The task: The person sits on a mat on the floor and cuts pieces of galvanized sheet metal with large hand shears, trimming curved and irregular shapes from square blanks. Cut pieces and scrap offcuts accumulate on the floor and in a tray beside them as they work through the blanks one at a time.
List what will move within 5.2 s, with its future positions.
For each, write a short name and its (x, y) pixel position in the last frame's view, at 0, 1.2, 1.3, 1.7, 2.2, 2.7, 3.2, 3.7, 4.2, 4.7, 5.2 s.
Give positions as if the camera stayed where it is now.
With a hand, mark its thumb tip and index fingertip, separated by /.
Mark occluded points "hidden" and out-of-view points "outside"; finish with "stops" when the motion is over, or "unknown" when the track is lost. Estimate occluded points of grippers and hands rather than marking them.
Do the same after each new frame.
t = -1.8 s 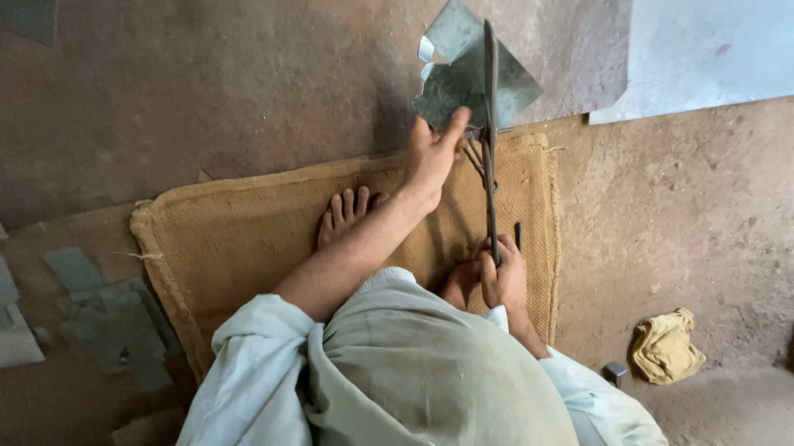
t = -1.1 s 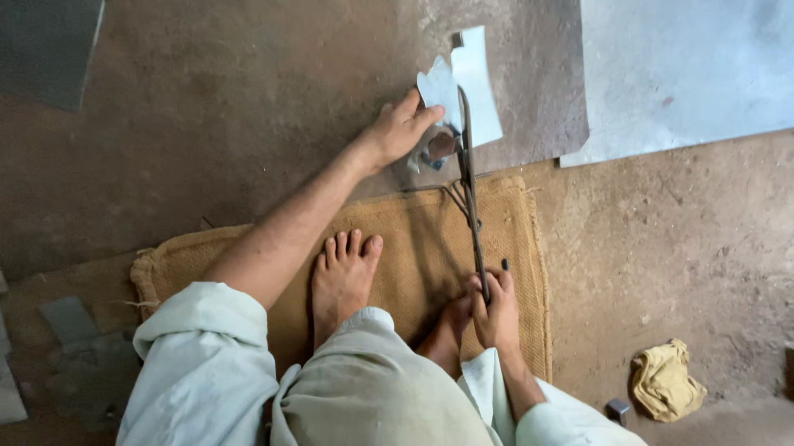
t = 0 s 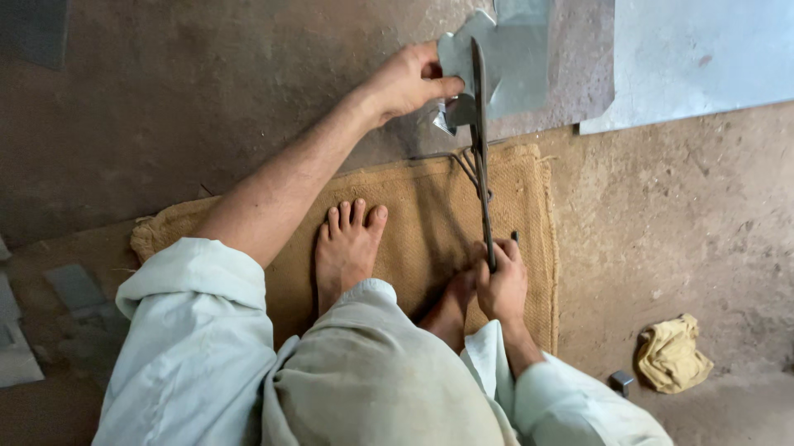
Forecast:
galvanized sheet metal blank with curved cutouts: (493, 64) (456, 78) (453, 87) (437, 101) (431, 114) (430, 118) (437, 110) (447, 89) (460, 81) stops
left hand: (457, 93)/(459, 74) (443, 128)/(447, 132) (446, 135)/(450, 134) (447, 156)/(451, 145) (444, 162)/(457, 155) (445, 163)/(460, 162) (433, 160)/(433, 156) (425, 139)/(425, 145) (425, 112)/(409, 108) (428, 121)/(403, 120) (417, 108)/(417, 109)
right hand: (481, 257)/(479, 247) (484, 251)/(476, 249) (486, 252)/(477, 252) (481, 252)/(475, 251) (478, 256)/(474, 254) (480, 254)/(472, 252) (479, 253)/(477, 253) (480, 255)/(471, 251) (477, 254)/(476, 248) (475, 251)/(469, 251) (472, 245)/(474, 266)

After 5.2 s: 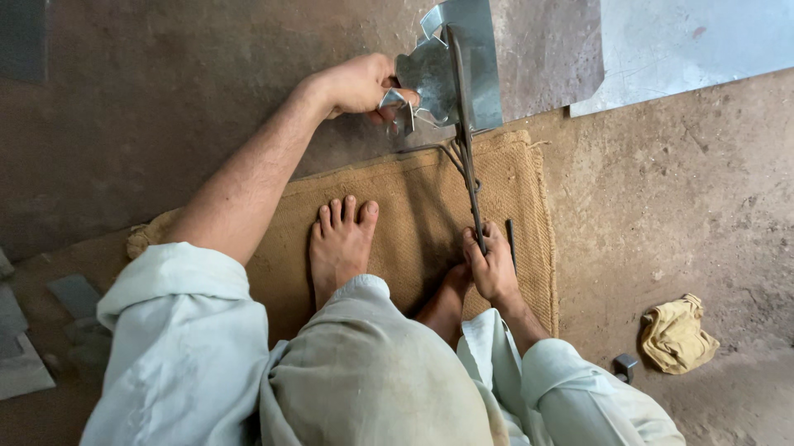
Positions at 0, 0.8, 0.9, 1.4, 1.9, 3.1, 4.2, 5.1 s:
galvanized sheet metal blank with curved cutouts: (449, 72) (448, 62) (450, 61) (390, 69) (388, 146) (420, 125) (269, 161) (331, 186)
curled sheet metal offcut: hidden hidden hidden (404, 144) hidden (464, 151) (347, 1) hidden
left hand: (404, 100)/(404, 101) (415, 83)/(419, 79) (421, 72)/(425, 66) (381, 79)/(365, 74) (362, 179)/(345, 177) (405, 114)/(399, 108) (239, 149)/(229, 160) (296, 164)/(290, 156)
right hand: (467, 234)/(471, 255) (466, 226)/(468, 244) (467, 226)/(468, 240) (476, 137)/(476, 125) (399, 164)/(407, 134) (410, 114)/(422, 95) (361, 82)/(367, 49) (377, 151)/(358, 172)

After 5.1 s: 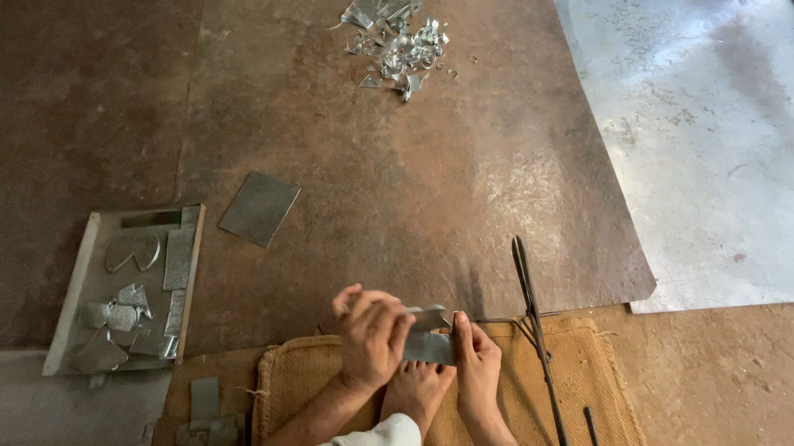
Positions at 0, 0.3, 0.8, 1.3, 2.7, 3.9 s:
galvanized sheet metal blank with curved cutouts: (427, 338) (444, 351) (463, 365) (489, 362) (486, 287) (556, 250)
left hand: (413, 314)/(407, 309) (432, 308)/(426, 308) (428, 322)/(424, 303) (454, 344)/(450, 339) (515, 308)/(522, 320) (524, 271)/(527, 260)
right hand: (462, 320)/(445, 335) (456, 336)/(462, 359) (479, 359)/(494, 370) (512, 347)/(509, 350) (546, 425)/(540, 420) (550, 426)/(540, 422)

